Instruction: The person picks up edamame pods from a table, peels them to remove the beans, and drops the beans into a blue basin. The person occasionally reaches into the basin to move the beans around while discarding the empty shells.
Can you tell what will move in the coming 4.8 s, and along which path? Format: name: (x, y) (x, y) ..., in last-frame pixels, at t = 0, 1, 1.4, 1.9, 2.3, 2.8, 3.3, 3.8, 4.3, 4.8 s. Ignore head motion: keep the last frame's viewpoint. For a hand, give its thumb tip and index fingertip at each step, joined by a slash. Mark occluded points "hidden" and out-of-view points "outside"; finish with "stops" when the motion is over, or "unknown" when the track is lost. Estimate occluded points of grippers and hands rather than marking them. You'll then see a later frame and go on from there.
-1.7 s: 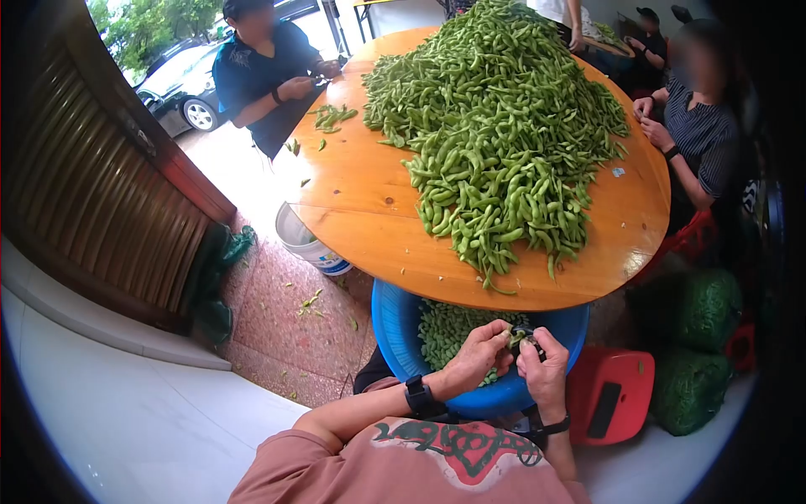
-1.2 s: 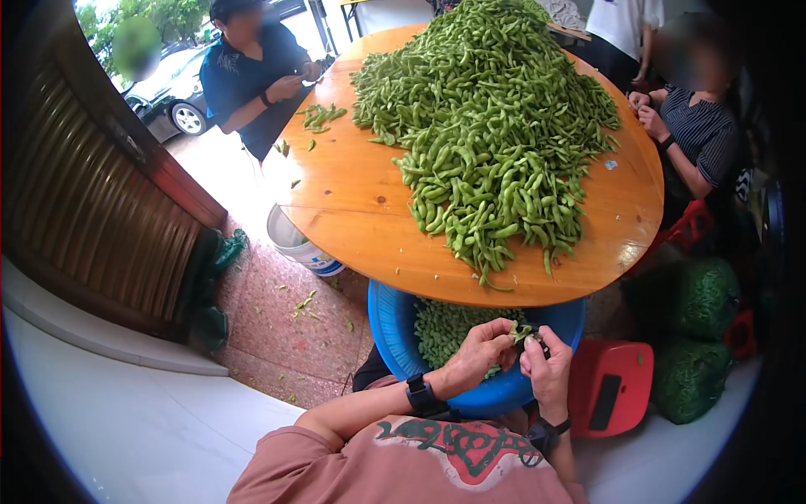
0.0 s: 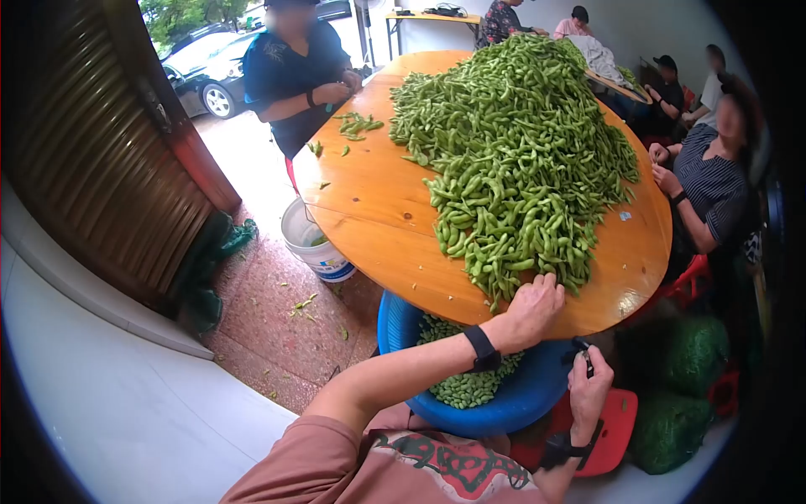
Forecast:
small black pod-shelling tool: (584, 355) (531, 338) (532, 336) (531, 352) (526, 357) (520, 365) (518, 365) (537, 360) (602, 394) (606, 375)
green edamame pod: hidden (525, 339) (526, 340) (523, 349) (514, 352) (516, 352) (512, 355) (525, 354) hidden hidden
left hand: (546, 304)/(550, 294) (517, 341)/(512, 343) (515, 341)/(507, 347) (521, 351)/(515, 336) (513, 349)/(520, 341) (509, 353)/(517, 347) (502, 378)/(506, 368) (512, 367)/(523, 364) (499, 369)/(508, 363) (522, 269)/(524, 261)
right hand: (579, 357)/(574, 358) (528, 347)/(521, 347) (529, 345)/(521, 346) (520, 356)/(518, 359) (517, 362)/(519, 363) (515, 363)/(518, 360) (516, 364)/(517, 362) (534, 360)/(536, 357) (601, 394)/(602, 393) (604, 370)/(606, 375)

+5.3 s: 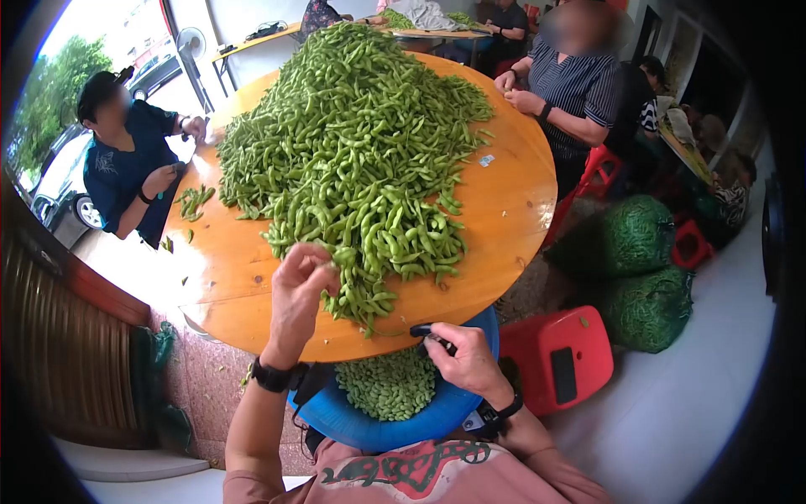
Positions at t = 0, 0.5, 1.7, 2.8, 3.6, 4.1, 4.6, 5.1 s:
small black pod-shelling tool: (432, 335) (415, 317) (422, 347) (418, 370) (433, 368) (534, 345) (419, 321) (424, 344)
green edamame pod: (332, 266) (396, 326) (409, 350) (406, 363) (415, 371) hidden hidden hidden
green edamame pod with long stem: (368, 325) (368, 325) (368, 325) (368, 325) (368, 325) (390, 320) (412, 314) (418, 342)
left hand: (333, 269)/(332, 260) (388, 336)/(386, 329) (411, 356)/(406, 347) (405, 369)/(417, 360) (419, 377)/(425, 375) (377, 303)/(380, 294) (402, 327)/(400, 328) (408, 356)/(402, 344)
right hand: (430, 341)/(424, 331) (404, 321)/(396, 319) (419, 354)/(411, 352) (415, 374)/(416, 368) (429, 369)/(431, 372) (526, 345)/(531, 339) (420, 328)/(407, 323) (428, 349)/(417, 348)

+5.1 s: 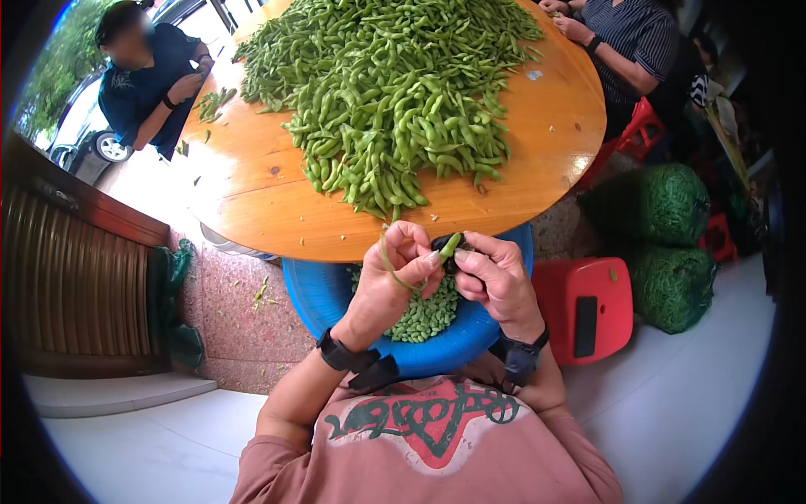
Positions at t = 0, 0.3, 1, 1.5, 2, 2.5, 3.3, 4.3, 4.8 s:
small black pod-shelling tool: (457, 246) (471, 269) (439, 269) (469, 264) (558, 271) (448, 250) (465, 267) (457, 267) (548, 271)
green edamame pod with long stem: (448, 247) (454, 270) (430, 269) (448, 264) hidden hidden hidden hidden hidden
green edamame pod: (395, 209) (395, 209) (395, 209) (395, 209) (394, 211) (428, 250) (442, 271) (434, 272) (523, 275)
left hand: (437, 258)/(431, 243) (444, 274)/(446, 263) (433, 283)/(443, 276) (440, 283)/(452, 273) (389, 226)/(386, 216) (425, 266)/(421, 261) (437, 285)/(431, 285) (431, 273)/(442, 295) (429, 295)/(440, 277)
right hand: (461, 252)/(448, 250) (460, 278)/(455, 277) (438, 288)/(438, 281) (463, 272)/(462, 270) (555, 274)/(556, 273) (445, 262)/(433, 258) (457, 277)/(451, 278) (447, 276)/(446, 269) (542, 277)/(541, 268)

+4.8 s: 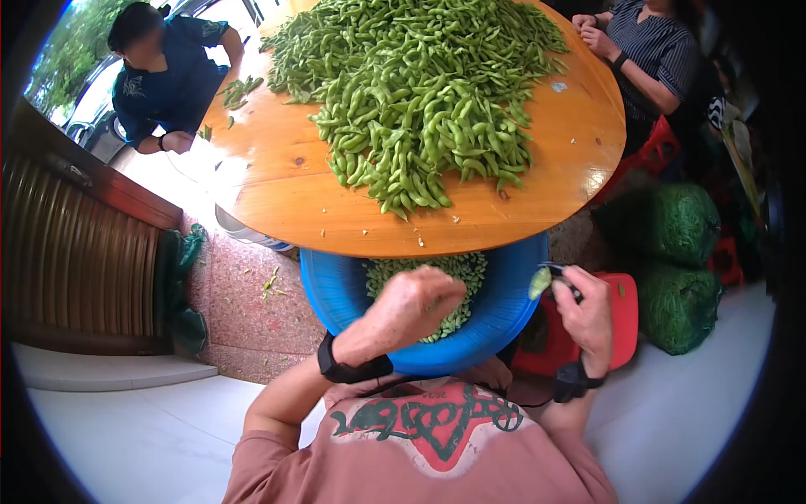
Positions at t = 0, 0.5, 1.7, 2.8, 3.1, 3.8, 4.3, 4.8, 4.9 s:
small black pod-shelling tool: (563, 280) (498, 265) (474, 291) (467, 284) (466, 289) (591, 299) (503, 259) (483, 275) (480, 277)
green edamame pod: hidden (417, 196) (454, 279) (448, 288) (447, 290) (547, 305) hidden hidden hidden
green edamame pod: hidden hidden hidden hidden hidden hidden (467, 246) (467, 272) (468, 276)
left hand: (447, 295)/(459, 278) (414, 208)/(409, 202) (460, 283)/(452, 280) (444, 289)/(454, 288) (439, 296)/(448, 294) (418, 250)/(431, 242) (452, 247)/(449, 239) (454, 279)/(448, 275) (456, 283)/(450, 273)
right hand: (556, 285)/(555, 276) (498, 271)/(490, 264) (458, 291)/(454, 287) (458, 293)/(455, 291) (455, 294)/(455, 291) (573, 303)/(587, 293) (501, 274)/(491, 268) (476, 283)/(467, 281) (479, 282)/(470, 282)

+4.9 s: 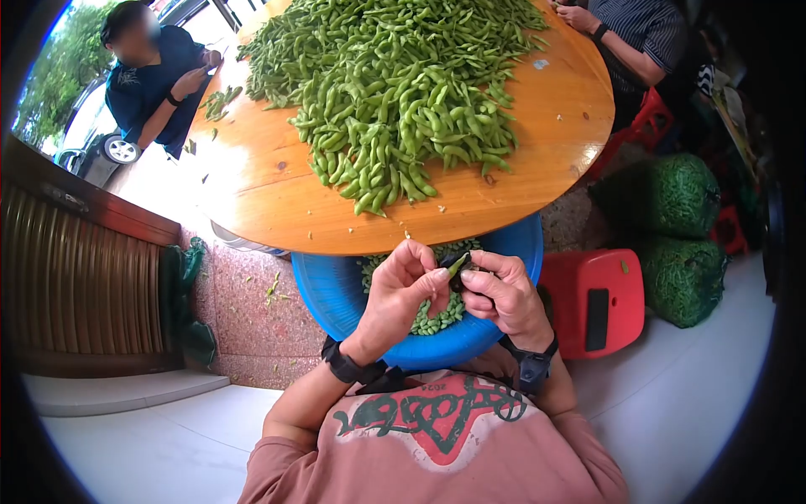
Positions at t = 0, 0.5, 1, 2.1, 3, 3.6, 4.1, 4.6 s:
small black pod-shelling tool: (469, 266) (466, 274) (542, 286) (462, 270) (461, 288) (445, 262) (464, 270) (552, 285)
green edamame pod: (456, 266) (448, 269) (527, 282) hidden hidden hidden hidden hidden
green edamame pod: hidden hidden hidden (455, 265) (446, 284) (434, 266) (443, 265) (534, 287)
left hand: (444, 274)/(437, 265) (440, 279)/(447, 252) (431, 278)/(453, 264) (444, 275)/(439, 267) (439, 297)/(437, 276) (439, 280)/(453, 266) (455, 271)/(462, 282) (439, 303)/(446, 298)
right hand: (467, 272)/(458, 273) (455, 281)/(449, 274) (541, 287)/(539, 280) (465, 272)/(455, 271) (454, 294)/(453, 289) (449, 276)/(447, 265) (461, 278)/(461, 269) (550, 286)/(549, 278)

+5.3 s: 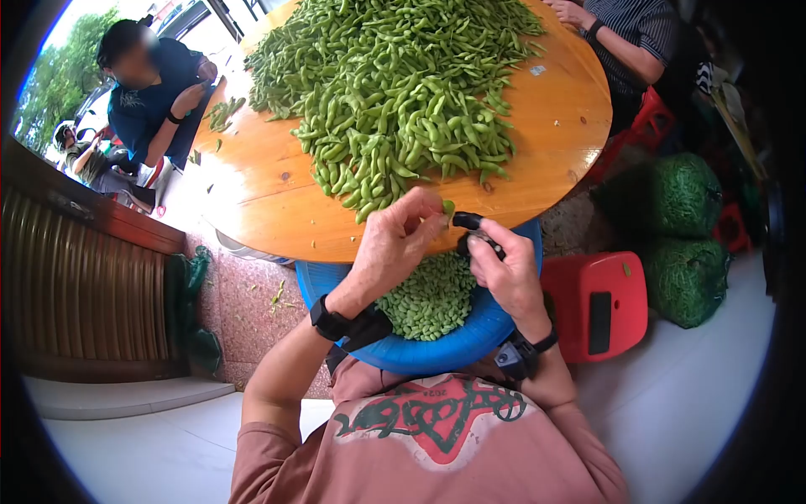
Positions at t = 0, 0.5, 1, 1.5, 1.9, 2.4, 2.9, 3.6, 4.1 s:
small black pod-shelling tool: (476, 231) (472, 237) (471, 273) (446, 270) (460, 273) (492, 248) (476, 283) (472, 288) (466, 285)
joined pair of green edamame pods: (447, 209) (456, 235) (448, 267) (434, 272) (441, 273) (469, 260) (463, 260) (458, 270) (461, 263)
left hand: (438, 224)/(435, 218) (444, 243)/(438, 240) (455, 277)/(452, 266) (433, 273)/(453, 262) (442, 287)/(457, 283) (450, 294)/(464, 296) (451, 284)/(445, 289) (452, 296)/(448, 288) (443, 286)/(433, 293)
right hand: (473, 241)/(461, 230) (464, 244)/(453, 243) (459, 280)/(457, 273) (447, 288)/(446, 276) (456, 279)/(456, 269) (487, 249)/(477, 247) (470, 290)/(459, 289) (464, 295)/(455, 294) (459, 291)/(452, 289)

